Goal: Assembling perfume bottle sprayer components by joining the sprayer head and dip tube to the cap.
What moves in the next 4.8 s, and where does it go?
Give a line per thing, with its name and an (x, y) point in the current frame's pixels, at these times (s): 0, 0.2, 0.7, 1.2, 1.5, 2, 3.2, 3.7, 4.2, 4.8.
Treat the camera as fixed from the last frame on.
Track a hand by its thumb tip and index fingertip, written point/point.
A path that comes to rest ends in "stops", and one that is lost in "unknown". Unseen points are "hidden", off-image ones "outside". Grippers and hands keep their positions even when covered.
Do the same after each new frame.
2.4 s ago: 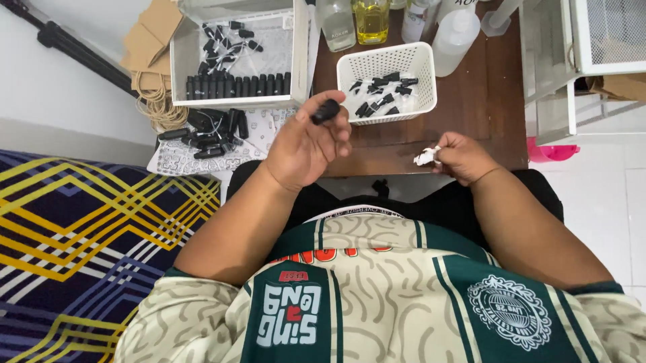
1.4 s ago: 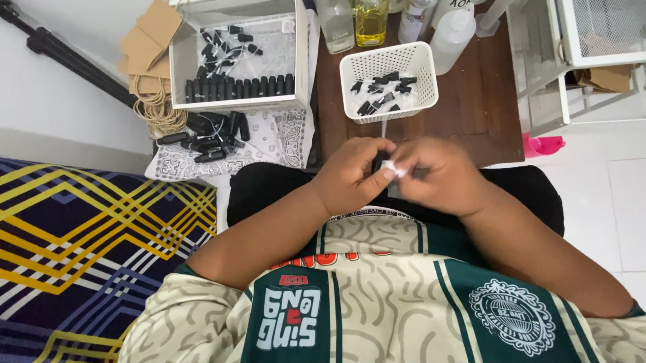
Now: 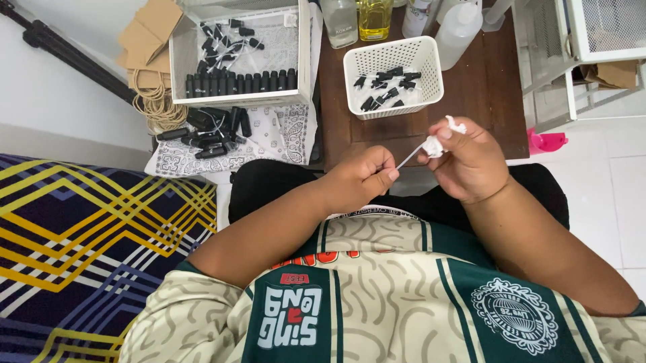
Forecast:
crumpled white tissue: (435, 145) (458, 130) (423, 148) (429, 147) (453, 122) (438, 105) (391, 145) (403, 155) (415, 145) (420, 138)
black sprayer head: hidden hidden hidden hidden hidden (365, 160) hidden (390, 159) hidden hidden
thin translucent dip tube: (411, 156) (418, 149) (414, 135) (419, 135) (439, 115) hidden hidden hidden hidden hidden
left hand: (396, 169)/(389, 176) (392, 167)/(385, 175) (385, 165)/(381, 161) (387, 163)/(385, 161) (387, 162)/(385, 163) (371, 167)/(373, 153) (375, 142)/(384, 149) (399, 160)/(393, 150) (342, 93)/(308, 86) (238, 147)/(229, 151)
right hand: (440, 133)/(434, 132) (460, 121)/(455, 119) (393, 149)/(395, 149) (398, 148)/(405, 148) (425, 114)/(429, 122) (406, 102)/(411, 109) (394, 156)/(388, 144) (409, 159)/(403, 161) (417, 143)/(416, 149) (420, 139)/(420, 143)

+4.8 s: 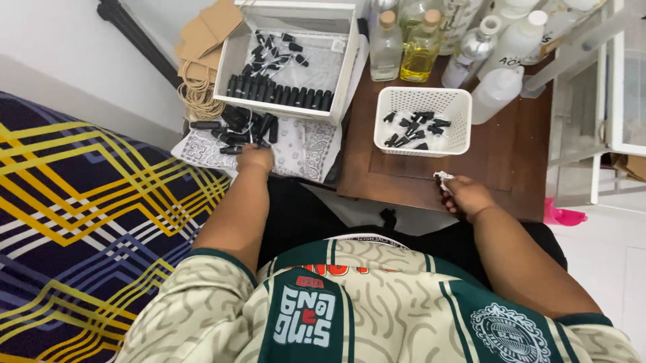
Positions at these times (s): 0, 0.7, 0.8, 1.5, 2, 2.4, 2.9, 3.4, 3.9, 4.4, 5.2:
crumpled white tissue: (443, 179) (449, 181) (450, 180) (428, 160) (394, 196) (433, 176) (429, 213) (409, 210) (414, 206) (420, 202) (405, 203)
black sprayer head: hidden hidden hidden hidden hidden hidden (375, 180) (394, 194) (397, 198) (381, 185) hidden
thin translucent dip tube: hidden (269, 126) (273, 128) (348, 109) (425, 185) (418, 198) (361, 138) (366, 159) (362, 157) (354, 160) (368, 150)
small clear plastic cap: hidden hidden hidden hidden hidden hidden (379, 196) (400, 201) (404, 208) (407, 192) hidden
left hand: (265, 147)/(256, 148) (275, 146)/(274, 150) (276, 146)/(278, 148) (323, 143)/(330, 143) (393, 204)/(388, 216) (397, 208)/(398, 217) (368, 174)/(376, 161) (394, 191)/(402, 182) (388, 182)/(398, 180) (371, 171)/(379, 170) (391, 189)/(392, 184)
right hand: (443, 181)/(442, 184) (448, 184)/(449, 192) (449, 183)/(449, 190) (432, 173)/(424, 156) (393, 204)/(393, 204) (440, 178)/(440, 174) (427, 193)/(417, 182) (387, 206)/(400, 217) (390, 203)/(411, 205) (398, 201)/(402, 184) (405, 203)/(405, 192)

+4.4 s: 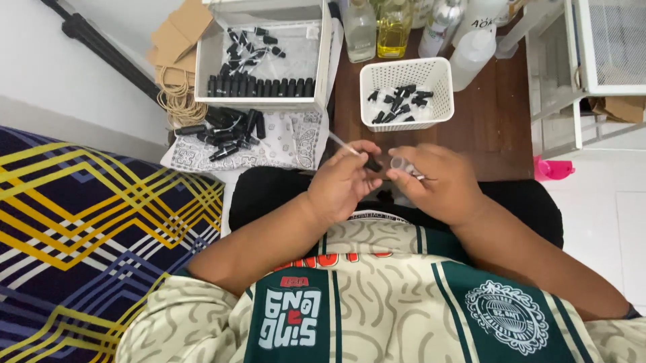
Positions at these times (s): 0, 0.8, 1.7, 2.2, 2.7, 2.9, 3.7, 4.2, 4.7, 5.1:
crumpled white tissue: (412, 171) (398, 176) (390, 174) (390, 176) (383, 152) (384, 153) (380, 152) (380, 152) (378, 164) (382, 169)
black sprayer head: (371, 163) hidden (365, 172) (364, 172) (363, 172) (363, 173) (360, 171) stops
thin translucent dip tube: (342, 143) (354, 131) (366, 136) (374, 147) (344, 123) (344, 122) (341, 124) (339, 127) (340, 133) (347, 151)
small clear plastic cap: (398, 163) hidden hidden hidden hidden hidden hidden hidden hidden (374, 167)
left hand: (360, 152)/(368, 149) (382, 164)/(382, 161) (382, 168)/(389, 159) (387, 173)/(392, 164) (369, 154)/(375, 149) (368, 155)/(376, 149) (365, 152)/(373, 145) (363, 153)/(370, 146) (372, 164)/(377, 154) (382, 177)/(381, 159)
right hand: (390, 174)/(392, 156) (397, 176)/(396, 165) (393, 176)/(399, 168) (395, 177)/(403, 172) (513, 357)/(459, 337) (402, 331)/(395, 318) (377, 287)/(395, 280) (452, 264)/(459, 246) (387, 165)/(382, 157) (393, 169)/(389, 163)

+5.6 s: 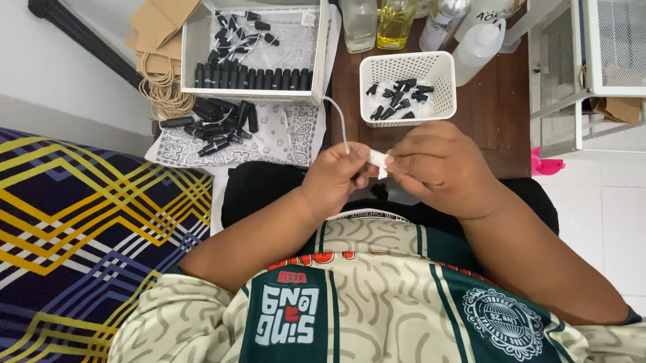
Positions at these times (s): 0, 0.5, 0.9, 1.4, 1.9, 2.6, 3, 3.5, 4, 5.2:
crumpled white tissue: (380, 161) (389, 156) (385, 160) (386, 158) (386, 156) (395, 155) (393, 148) (426, 102) (384, 146) (400, 193)
black sprayer head: (354, 174) (351, 167) (349, 165) (348, 161) (346, 157) (340, 160) (348, 156) (353, 160) hidden (386, 154)
thin translucent dip tube: (341, 119) (344, 139) (353, 147) (349, 118) (347, 116) (332, 127) (348, 114) (357, 100) (398, 129) (352, 108)
left hand: (367, 149)/(370, 154) (380, 164)/(381, 138) (382, 162)/(382, 147) (366, 148)/(371, 144) (373, 159)/(370, 132) (369, 159)/(362, 143) (373, 153)/(369, 147) (349, 132)/(360, 138) (379, 151)/(383, 164) (375, 152)/(379, 134)
right hand: (387, 166)/(390, 166) (395, 161)/(397, 153) (392, 163)/(395, 158) (393, 165)/(396, 155) (393, 162)/(396, 153) (404, 152)/(409, 143) (396, 154)/(388, 141) (413, 108)/(419, 98) (385, 153)/(382, 138) (386, 175)/(390, 169)

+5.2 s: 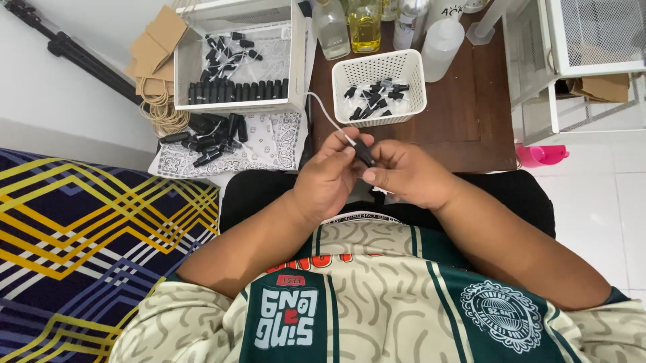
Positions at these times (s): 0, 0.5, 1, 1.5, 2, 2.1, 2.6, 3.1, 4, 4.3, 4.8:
crumpled white tissue: (380, 190) (393, 171) (395, 169) (393, 170) (393, 171) (394, 171) (391, 156) (357, 157) (342, 129) stops
black sprayer head: (363, 153) (365, 162) (369, 166) (369, 168) (370, 169) (370, 169) (360, 168) (358, 169) (351, 165) (339, 162) (319, 157)
thin translucent dip tube: (326, 112) (327, 131) (346, 134) (345, 133) (346, 134) (346, 133) (345, 123) (353, 128) (367, 125) (391, 136) (318, 112)
left hand: (352, 151)/(355, 134) (359, 153)/(370, 150) (364, 155)/(381, 157) (366, 157)/(377, 159) (367, 160)/(376, 156) (367, 159)/(377, 154) (359, 158)/(370, 156) (358, 150)/(370, 144) (352, 150)/(358, 152) (359, 156)/(365, 160) (320, 142)/(321, 143)
right hand: (364, 173)/(370, 168) (363, 180)/(373, 167) (361, 183)/(363, 152) (362, 183)/(364, 152) (364, 185)/(365, 150) (363, 184)/(364, 152) (395, 165)/(406, 134) (362, 165)/(361, 154) (375, 138)/(370, 134) (368, 148)/(365, 144) (354, 180)/(355, 169)

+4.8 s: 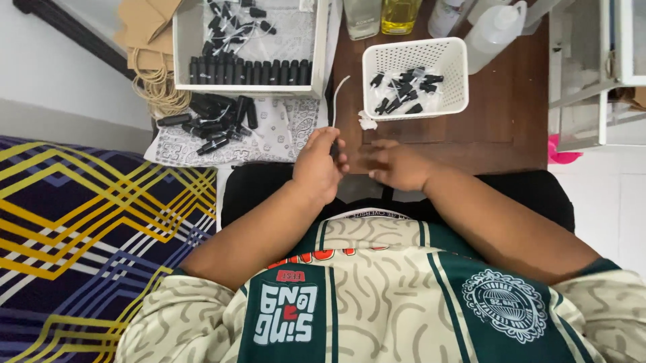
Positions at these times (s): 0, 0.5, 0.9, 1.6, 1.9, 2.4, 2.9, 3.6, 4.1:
crumpled white tissue: (367, 121) (364, 125) (366, 154) (387, 132) (451, 86) (368, 156) (374, 138) (423, 101) (381, 151)
black sprayer head: (334, 149) (329, 155) (330, 153) hidden hidden hidden hidden (352, 162) hidden
thin translucent dip tube: (335, 99) (342, 103) (342, 101) (376, 141) (375, 131) (364, 128) (373, 120) hidden hidden
left hand: (336, 133)/(336, 134) (331, 136)/(335, 139) (332, 133)/(336, 138) (362, 154)/(361, 158) (357, 151)/(356, 155) (357, 147)/(356, 149) (365, 150)/(367, 154) (355, 150)/(357, 143) (366, 146)/(357, 139)
right hand: (366, 173)/(365, 160) (365, 161)/(363, 134) (371, 159)/(373, 153) (383, 124)/(383, 123) (442, 82)/(438, 85) (364, 148)/(361, 146) (373, 138)/(368, 140) (424, 91)/(426, 90) (367, 139)/(370, 143)

